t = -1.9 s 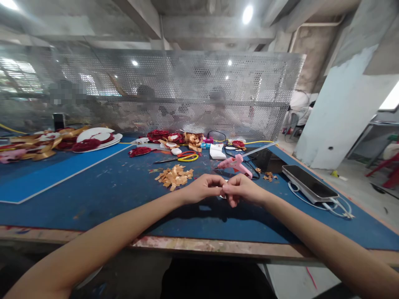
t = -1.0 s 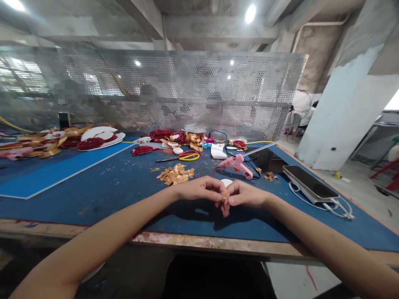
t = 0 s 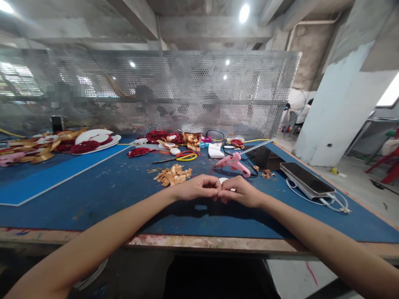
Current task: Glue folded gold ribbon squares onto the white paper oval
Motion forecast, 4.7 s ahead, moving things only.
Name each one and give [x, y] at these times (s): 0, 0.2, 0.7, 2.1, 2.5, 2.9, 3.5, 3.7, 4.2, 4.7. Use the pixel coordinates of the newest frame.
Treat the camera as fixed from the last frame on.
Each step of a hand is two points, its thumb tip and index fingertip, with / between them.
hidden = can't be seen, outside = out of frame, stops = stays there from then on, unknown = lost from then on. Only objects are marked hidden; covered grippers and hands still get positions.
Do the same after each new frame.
small gold ribbon scrap: [219, 194] [220, 176] [219, 176] hidden hidden hidden hidden [234, 202] [236, 206] hidden
left hand: [223, 194]/[218, 197] [222, 179]/[218, 183] [220, 177]/[218, 181] [190, 166]/[186, 170] [191, 167]/[185, 170] [208, 167]/[207, 169] [245, 160]/[239, 169] [233, 150]/[230, 159] [228, 147]/[225, 155] [237, 159]/[233, 166]
right hand: [218, 195]/[224, 204] [220, 180]/[223, 188] [219, 178]/[221, 179] [266, 156]/[266, 159] [259, 156]/[261, 159] [259, 169]/[260, 172] [246, 152]/[241, 154] [243, 161]/[231, 159] [234, 191]/[231, 195] [257, 157]/[268, 164]

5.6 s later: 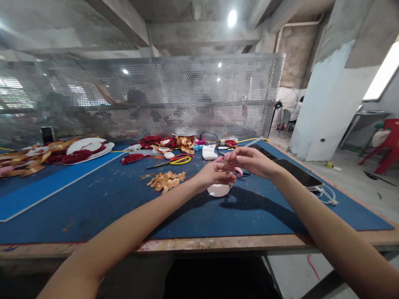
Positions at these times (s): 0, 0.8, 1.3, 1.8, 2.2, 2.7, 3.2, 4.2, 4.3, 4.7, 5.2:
left hand: [235, 175]/[236, 172] [235, 172]/[236, 177] [217, 149]/[219, 150] [216, 148]/[219, 152] [216, 147]/[216, 152] [225, 167]/[226, 175] [230, 169]/[220, 185] [218, 151]/[239, 176] [216, 149]/[239, 173] [211, 147]/[229, 156] [236, 179]/[235, 167]
right hand: [236, 159]/[233, 160] [232, 157]/[228, 161] [222, 164]/[220, 170] [219, 174]/[222, 181] [222, 173]/[225, 179] [230, 164]/[236, 173] [256, 160]/[258, 162] [223, 164]/[218, 168] [228, 155]/[225, 163] [242, 142]/[247, 153] [221, 164]/[222, 175]

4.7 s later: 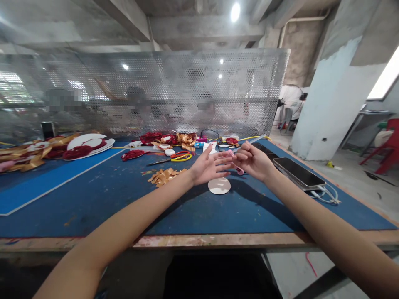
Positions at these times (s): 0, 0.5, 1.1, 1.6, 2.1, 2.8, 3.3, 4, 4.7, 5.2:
left hand: [213, 144]/[231, 154] [238, 176]/[237, 165] [230, 164]/[225, 170] [225, 164]/[220, 168] [223, 167]/[221, 171] [225, 165]/[221, 170] [224, 167]/[221, 171] [228, 158]/[231, 161] [213, 148]/[213, 151] [180, 137]/[182, 145]
right hand: [244, 139]/[250, 150] [223, 162]/[223, 172] [232, 152]/[230, 157] [225, 163]/[220, 165] [227, 165]/[224, 169] [227, 164]/[225, 168] [226, 165]/[226, 169] [228, 158]/[229, 165] [227, 163]/[223, 162] [227, 167]/[224, 170]

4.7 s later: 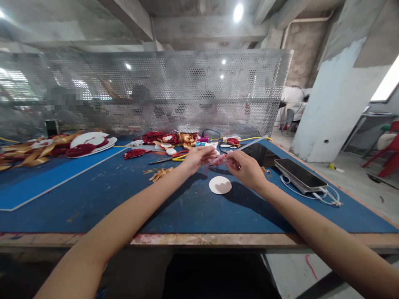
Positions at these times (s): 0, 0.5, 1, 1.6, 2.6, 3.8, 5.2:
left hand: [214, 148]/[215, 150] [181, 136]/[184, 144] [181, 147]/[180, 144] [175, 142]/[171, 144] [188, 159]/[190, 159] [189, 159]/[193, 156] [185, 169]/[185, 169]
right hand: [229, 163]/[224, 162] [228, 167]/[225, 170] [228, 168]/[225, 172] [228, 169]/[226, 172] [227, 171]/[227, 174] stops

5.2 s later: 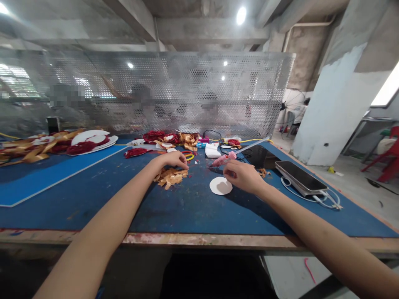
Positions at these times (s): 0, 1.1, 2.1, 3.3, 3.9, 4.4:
pink hot glue gun: [228, 158] [229, 161] [239, 156] [237, 160] stops
folded gold ribbon square: [186, 169] [201, 173] stops
left hand: [186, 169]/[185, 169] [193, 161]/[191, 159] [198, 162]/[199, 161] [206, 158]/[204, 155] [209, 158]/[208, 155] [209, 158]/[210, 155]
right hand: [228, 174]/[227, 177] [232, 168]/[233, 165] [238, 160]/[241, 164] [236, 161]/[238, 165] [234, 164]/[235, 166] [234, 164]/[235, 167]

